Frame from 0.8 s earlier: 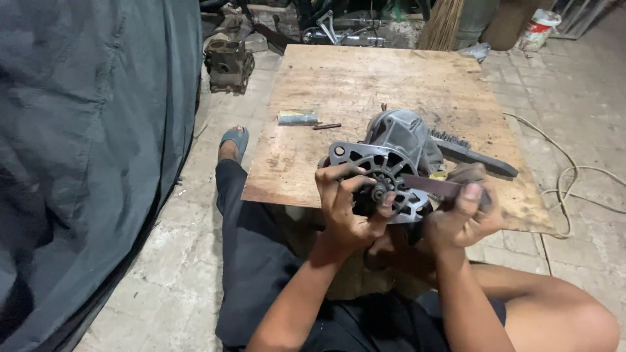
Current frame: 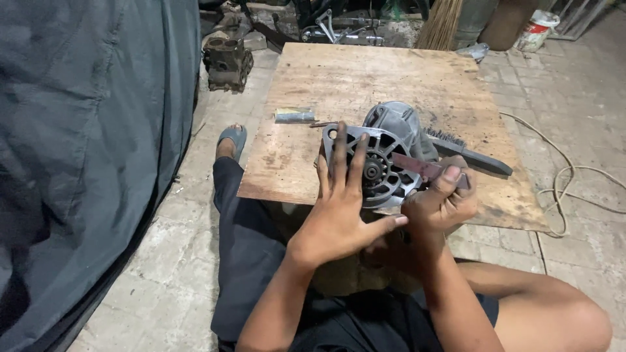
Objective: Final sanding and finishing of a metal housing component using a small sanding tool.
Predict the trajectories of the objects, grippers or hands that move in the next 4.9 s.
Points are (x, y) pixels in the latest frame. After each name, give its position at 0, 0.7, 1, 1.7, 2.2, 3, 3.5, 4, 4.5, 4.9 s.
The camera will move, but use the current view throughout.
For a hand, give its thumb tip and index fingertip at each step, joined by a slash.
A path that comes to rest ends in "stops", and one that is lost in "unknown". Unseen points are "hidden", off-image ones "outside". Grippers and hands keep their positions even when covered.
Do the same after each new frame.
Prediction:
flat reddish-brown sanding stick: (431, 170) (421, 188) (429, 204) (406, 197) (406, 190) stops
left hand: (402, 215)/(357, 133) (386, 210)/(364, 136) (389, 209)/(362, 135) (386, 208)/(365, 143) stops
right hand: (454, 168)/(426, 178) (442, 187)/(429, 193) (442, 203)/(436, 209) (417, 188)/(410, 203) (417, 190)/(415, 198) (421, 199)/(418, 196) (412, 196)/(410, 190) (410, 194)/(410, 189) (413, 192)/(407, 194) (416, 199)/(413, 191)

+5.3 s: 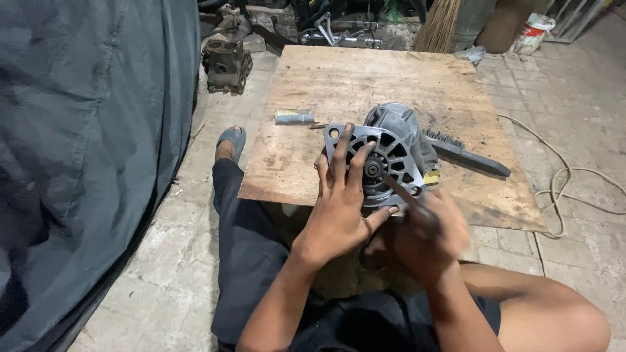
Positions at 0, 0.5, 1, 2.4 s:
flat reddish-brown sanding stick: (410, 200) (401, 189) (397, 193) (378, 176)
left hand: (389, 211)/(371, 141) (388, 211)/(372, 142) (389, 212)/(371, 142) (376, 213)/(376, 145)
right hand: (416, 209)/(416, 202) (408, 199)/(408, 199) (403, 200)/(400, 202) (371, 166)/(366, 158)

